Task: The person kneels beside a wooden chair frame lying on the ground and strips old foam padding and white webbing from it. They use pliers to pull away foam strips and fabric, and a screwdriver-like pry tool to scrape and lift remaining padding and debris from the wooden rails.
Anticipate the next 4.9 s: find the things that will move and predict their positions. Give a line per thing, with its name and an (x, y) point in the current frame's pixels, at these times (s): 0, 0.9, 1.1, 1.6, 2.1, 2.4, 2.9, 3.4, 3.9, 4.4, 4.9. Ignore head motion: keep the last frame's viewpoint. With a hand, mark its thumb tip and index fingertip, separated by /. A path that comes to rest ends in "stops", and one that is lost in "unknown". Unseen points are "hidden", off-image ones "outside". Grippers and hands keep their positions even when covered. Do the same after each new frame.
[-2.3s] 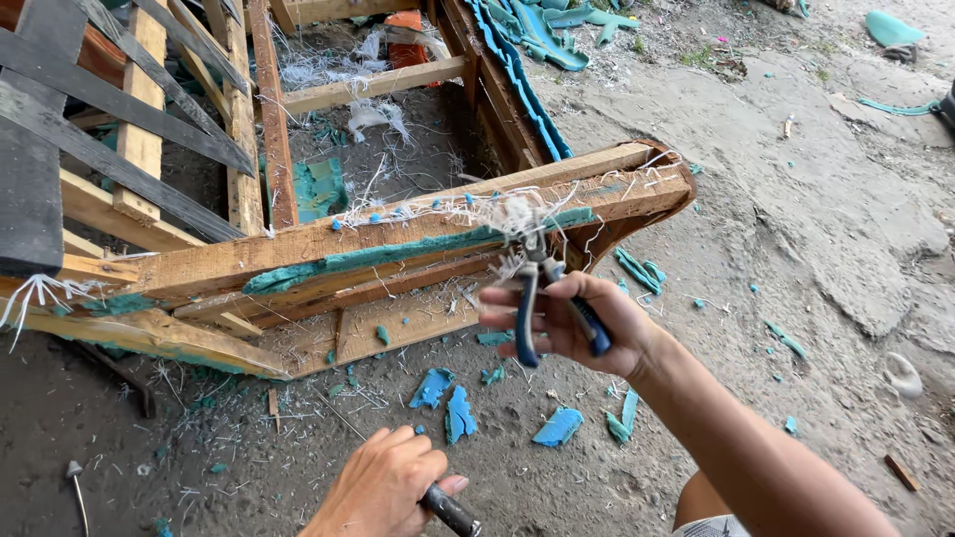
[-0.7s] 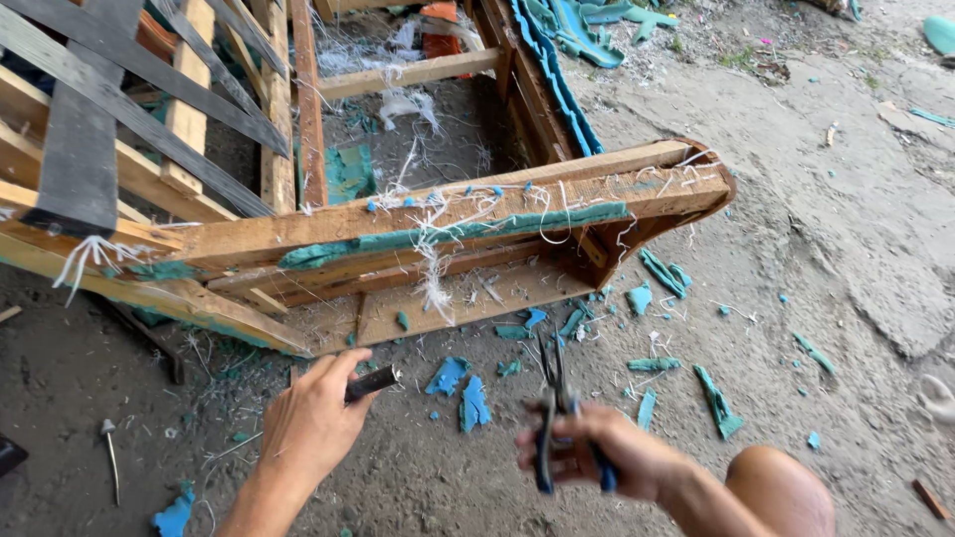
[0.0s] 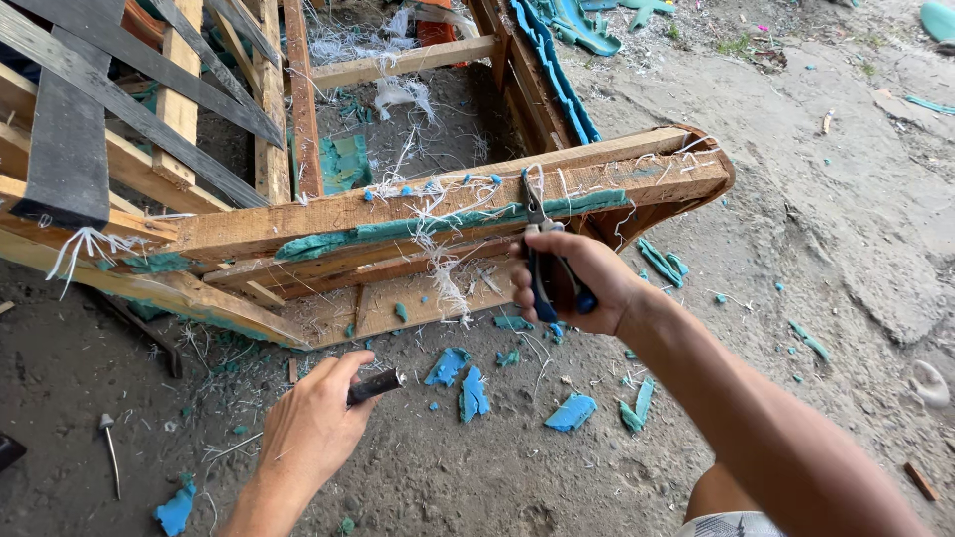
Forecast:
blue-handled long-nose pliers: (545, 243) (596, 209) (596, 206) (593, 215) (594, 237) (584, 241) (572, 234) (602, 246) (677, 221) (663, 234) (546, 327)
black-handled screwdriver-like pry tool: (354, 394) (374, 395) (372, 396) (375, 399) (374, 405) (375, 402) (375, 403) (474, 347) (506, 329) (456, 306) (379, 311)
frayed white webbing strip: (437, 251) (437, 251) (437, 251) (437, 251) (437, 251) (437, 251) (437, 251) (437, 251) (437, 251) (450, 235) (465, 258)
left hand: (377, 395)/(367, 354) (398, 402)/(392, 360) (397, 402)/(392, 360) (396, 403)/(393, 357) (398, 409)/(391, 365) (399, 408)/(391, 364) (408, 402)/(400, 364) (521, 332)/(499, 309) (558, 310)/(540, 297) (502, 271)/(498, 268) (412, 255)/(419, 271)
right hand: (532, 237)/(518, 254) (631, 226)/(635, 209) (634, 221)/(640, 203) (613, 228)/(629, 234) (592, 239)/(564, 256) (580, 235)/(547, 256) (559, 230)/(548, 253) (591, 260)/(596, 266) (673, 215)/(637, 224) (643, 245)/(639, 251) (550, 329)/(517, 327)

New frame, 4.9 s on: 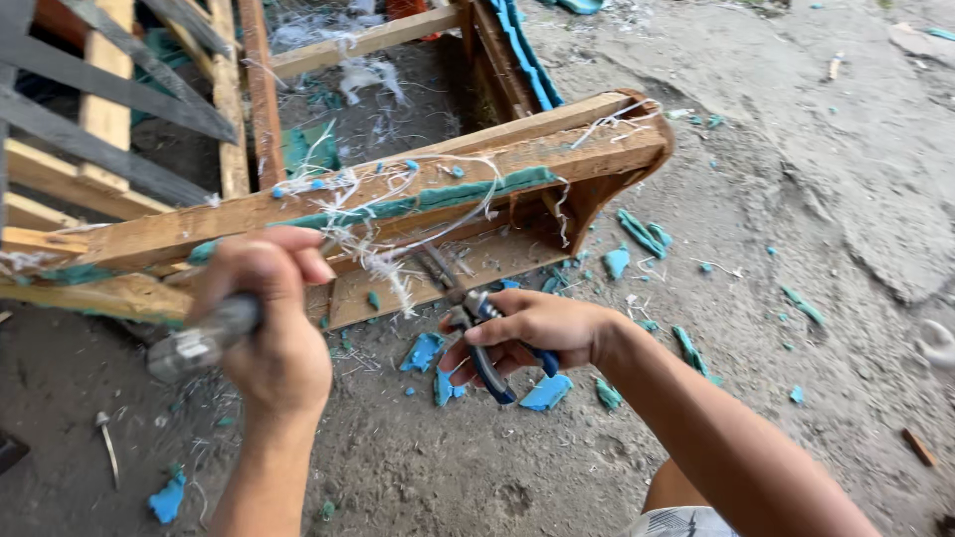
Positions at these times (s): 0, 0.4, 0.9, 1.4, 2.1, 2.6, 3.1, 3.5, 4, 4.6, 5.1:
blue-handled long-nose pliers: (477, 313) (588, 203) (605, 194) (536, 293) (428, 230) (490, 225) (485, 192) (461, 233) (478, 186) (464, 217) (547, 189)
black-handled screwdriver-like pry tool: (236, 318) (137, 305) (128, 336) (266, 231) (150, 280) (79, 276) (47, 267) (123, 258) (128, 252) (115, 254) (156, 239)
frayed white webbing strip: (358, 246) (358, 246) (358, 246) (358, 246) (179, 170) (173, 200) (149, 240) (205, 214) (206, 217) (199, 208) (238, 210)
left hand: (260, 258)/(295, 270) (31, 312)/(132, 306) (76, 286)/(162, 290) (273, 177)/(309, 202) (168, 195)/(188, 213) (52, 229)/(142, 213) (16, 230)/(135, 210) (101, 218)/(197, 219) (113, 214)/(200, 212) (100, 211)/(194, 214) (151, 194)/(235, 207)
right hand: (476, 316)/(451, 315) (586, 197)/(547, 204) (590, 198)/(592, 212) (531, 314)/(511, 291) (423, 216)/(392, 238) (472, 253)/(497, 253) (506, 216)/(524, 212) (437, 243)/(451, 265) (508, 200)/(525, 194) (443, 235)/(455, 253) (573, 215)/(586, 202)

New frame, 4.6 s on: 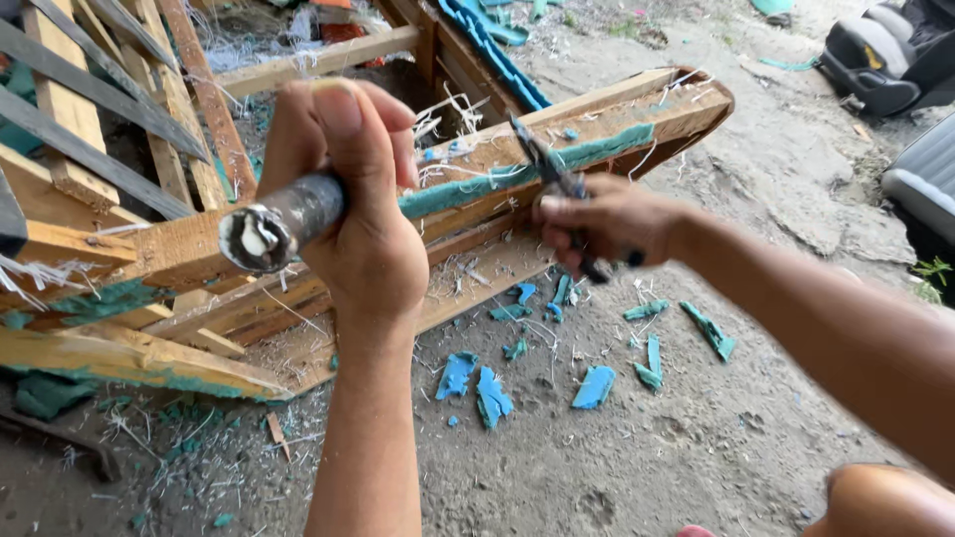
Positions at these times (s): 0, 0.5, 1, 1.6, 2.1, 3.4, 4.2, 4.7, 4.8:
blue-handled long-nose pliers: (564, 188) (630, 156) (593, 159) (605, 180) (600, 161) (570, 173) (481, 219) (485, 215) (498, 218)
black-handled screwdriver-like pry tool: (310, 203) (339, 191) (343, 186) (379, 185) (361, 183) (303, 182) (254, 203) (219, 216) (191, 217)
frayed white webbing strip: (445, 125) (461, 139) (466, 133) (484, 125) (481, 127) (441, 119) (421, 113) (419, 144) (418, 141)
left hand: (348, 119)/(390, 153) (379, 110)/(420, 151) (383, 112)/(427, 151) (419, 111)/(448, 160) (405, 104)/(437, 156) (335, 96)/(383, 143) (301, 89)/(360, 140) (257, 78)/(340, 142) (237, 82)/(330, 140)
right hand: (544, 210)/(550, 230) (666, 174)/(671, 164) (617, 180)/(635, 176) (614, 203)/(617, 193) (599, 189)/(620, 198) (546, 200)/(571, 225) (481, 208)/(439, 247) (480, 236)/(498, 249) (482, 243)/(501, 250)

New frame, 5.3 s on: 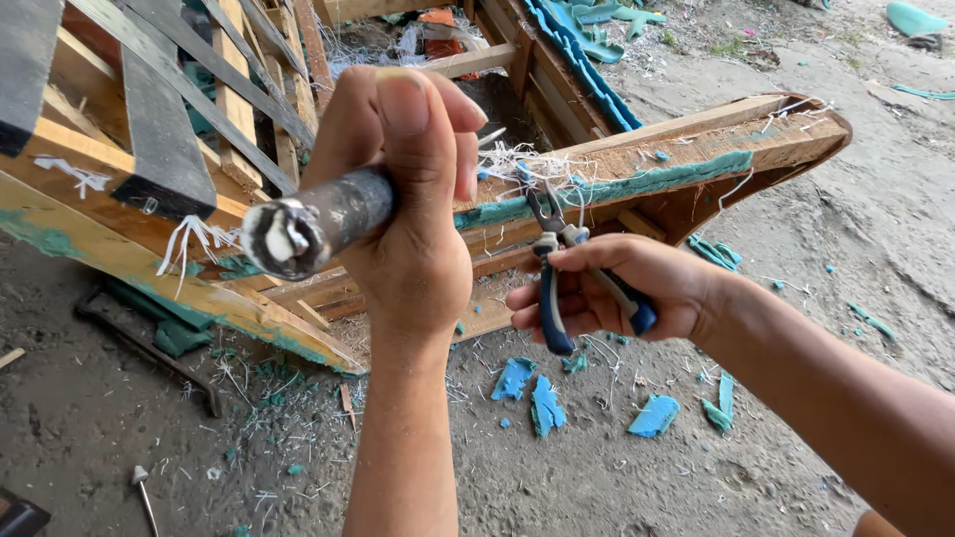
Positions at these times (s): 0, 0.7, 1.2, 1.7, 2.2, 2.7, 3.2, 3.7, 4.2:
blue-handled long-nose pliers: (561, 245) (590, 207) (641, 192) (596, 191) (567, 301) (589, 373) (616, 384) (657, 390) (635, 377)
black-handled screwdriver-like pry tool: (355, 204) (316, 214) (339, 189) (327, 191) (382, 194) (511, 310) (558, 344) (560, 340) (566, 323)
frayed white webbing strip: (522, 167) (503, 153) (511, 160) (513, 168) (528, 178) (454, 169) stops
left hand: (409, 115)/(457, 156) (367, 122)/(432, 157) (386, 115)/(441, 155) (370, 108)/(433, 146) (442, 132)/(477, 169) (546, 284)/(541, 282) (610, 345)/(559, 338) (627, 343)/(573, 344) (622, 335)/(570, 333)
right hand: (558, 251)/(531, 275) (573, 234)/(600, 247) (668, 214)/(681, 205) (612, 221)/(640, 230) (546, 318)/(555, 342) (579, 376)/(552, 374) (601, 377)/(585, 389) (641, 385)/(619, 392) (626, 374)/(607, 379)

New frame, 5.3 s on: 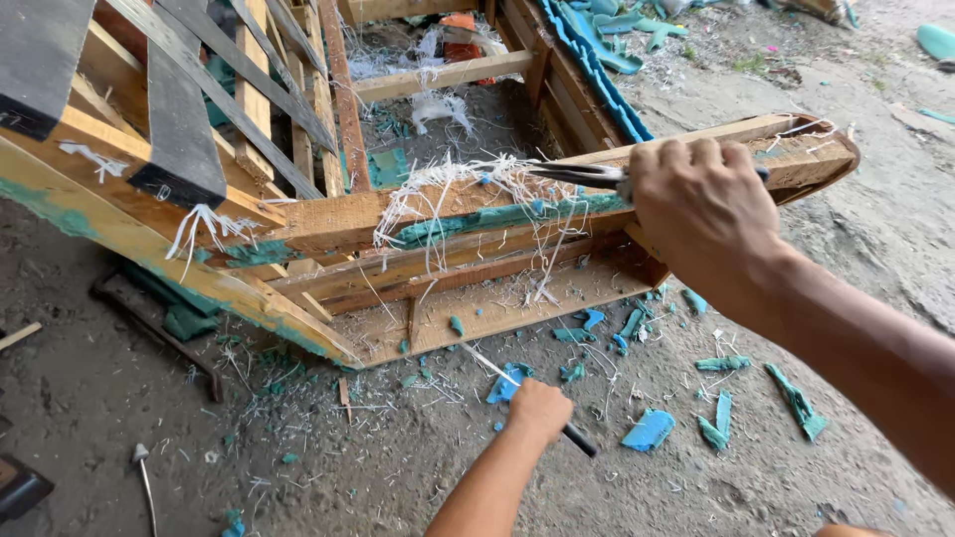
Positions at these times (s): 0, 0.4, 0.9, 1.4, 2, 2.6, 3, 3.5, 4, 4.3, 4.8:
blue-handled long-nose pliers: (619, 180) (605, 210) (627, 217) (620, 208) (614, 329) (592, 374) (585, 376) (587, 378) (623, 346) (733, 399) (718, 414)
black-handled screwdriver-like pry tool: (534, 403) (521, 375) (518, 371) (516, 370) (405, 266) (474, 315) (535, 317) (392, 307) (553, 335) (574, 328) (592, 314)
left hand: (553, 427)/(551, 423) (530, 387)/(517, 376) (534, 378)/(516, 368) (536, 380)/(514, 375) (484, 279)/(476, 299) (527, 291)/(495, 303) (577, 303)/(537, 306) (442, 263)/(435, 289) (612, 314)/(568, 325) (637, 303)/(584, 318) (634, 280)/(584, 302)
right hand: (657, 198)/(665, 164) (607, 230)/(642, 240) (649, 253)/(643, 228) (612, 237)/(653, 249) (599, 330)/(573, 327) (579, 373)/(559, 375) (572, 386)/(559, 396) (570, 382)/(555, 382) (601, 387)/(641, 295) (684, 415)/(728, 343) (670, 405)/(711, 342)

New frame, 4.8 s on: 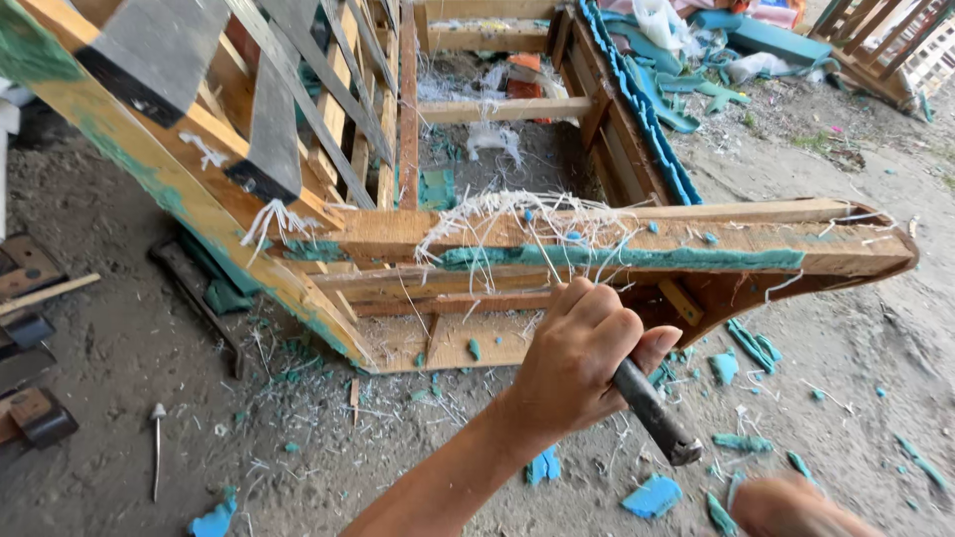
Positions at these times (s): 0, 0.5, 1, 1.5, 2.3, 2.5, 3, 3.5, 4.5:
blue-handled long-nose pliers: (734, 495) (655, 405) (607, 271) (554, 241) (627, 438) (699, 410) (737, 371) (736, 358) outside
black-handled screwdriver-like pry tool: (619, 368) (534, 364) (375, 266) (545, 322) (561, 301) (635, 425) (532, 400) (726, 435) (707, 378)
frayed white webbing strip: (500, 206) (498, 202) (489, 247) (499, 243) (583, 266) (583, 327) hidden hidden hidden
left hand: (666, 343)/(612, 354) (581, 364)/(540, 366) (423, 200)/(418, 215) (584, 284)/(570, 252) (553, 286)/(555, 275) (617, 403)/(606, 401) (528, 396)/(513, 400) (815, 469)/(790, 463) (788, 389)/(712, 386)
right hand: (684, 475)/(737, 419) (655, 455)/(633, 375) (657, 316)/(631, 244) (575, 295)/(594, 249) (625, 448)/(605, 428) (686, 415)/(671, 403) (721, 391)/(715, 354) (734, 396)/(703, 390) (797, 516)/(828, 499)

